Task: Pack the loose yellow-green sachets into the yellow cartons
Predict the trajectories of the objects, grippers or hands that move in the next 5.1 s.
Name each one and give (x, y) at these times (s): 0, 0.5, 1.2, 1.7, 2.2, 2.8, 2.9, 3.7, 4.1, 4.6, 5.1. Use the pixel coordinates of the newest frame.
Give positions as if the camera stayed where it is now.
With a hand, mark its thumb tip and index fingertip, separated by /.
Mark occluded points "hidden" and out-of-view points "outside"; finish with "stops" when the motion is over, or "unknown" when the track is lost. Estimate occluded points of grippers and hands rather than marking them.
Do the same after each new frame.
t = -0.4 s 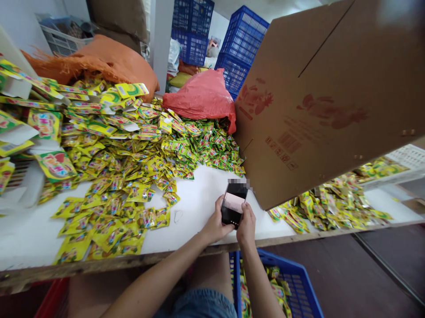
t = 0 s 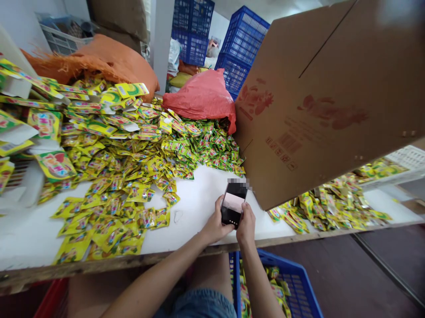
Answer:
left hand: (233, 227)/(224, 196) (234, 227)/(223, 196) (234, 228)/(224, 196) (234, 228)/(224, 196) (234, 228)/(224, 196) (221, 200)/(227, 198) stops
right hand: (243, 204)/(238, 201) (243, 204)/(239, 201) (245, 205)/(238, 200) (244, 205)/(238, 201) (244, 205)/(238, 202) (241, 203)/(240, 196) (237, 204)/(241, 195) (223, 211)/(236, 194) (232, 214)/(232, 205) (241, 214)/(243, 206) (234, 212)/(231, 206)

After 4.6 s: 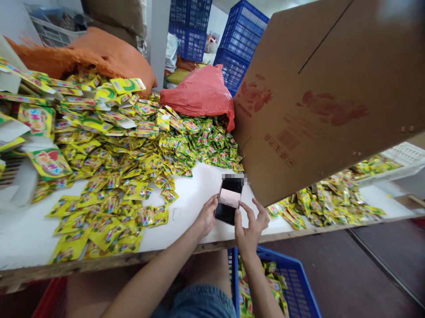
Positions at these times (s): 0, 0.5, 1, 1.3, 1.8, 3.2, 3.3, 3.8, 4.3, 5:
right hand: (239, 211)/(241, 203) (232, 209)/(229, 203) (238, 208)/(237, 203) (228, 203)/(228, 197) (226, 205)/(235, 192) (230, 221)/(247, 205) (230, 220)/(247, 205) (231, 220)/(245, 205) (228, 218)/(238, 204) (219, 214)/(236, 203)

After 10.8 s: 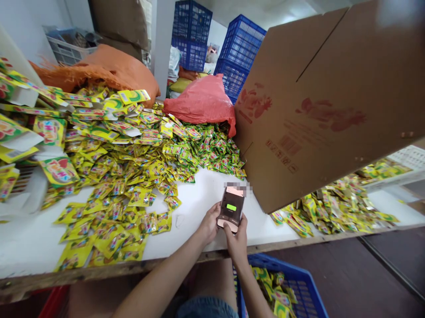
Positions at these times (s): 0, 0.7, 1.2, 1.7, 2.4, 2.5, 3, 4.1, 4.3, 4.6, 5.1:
right hand: (227, 222)/(239, 210) (227, 223)/(239, 211) (227, 223)/(238, 211) (227, 222)/(239, 211) (227, 223)/(238, 211) (227, 223)/(238, 211) (227, 223)/(238, 211) (232, 229)/(239, 214) (232, 229)/(238, 214) (237, 221)/(246, 207) (238, 219)/(248, 205)

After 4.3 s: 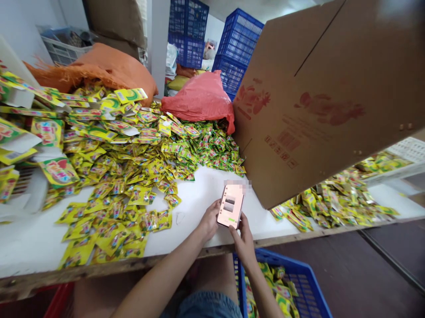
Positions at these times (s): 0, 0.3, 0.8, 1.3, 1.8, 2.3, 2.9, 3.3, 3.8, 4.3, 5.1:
right hand: (232, 225)/(238, 210) (236, 217)/(246, 203) (237, 215)/(247, 201) (234, 215)/(235, 205) (232, 226)/(233, 207) (229, 223)/(233, 208) stops

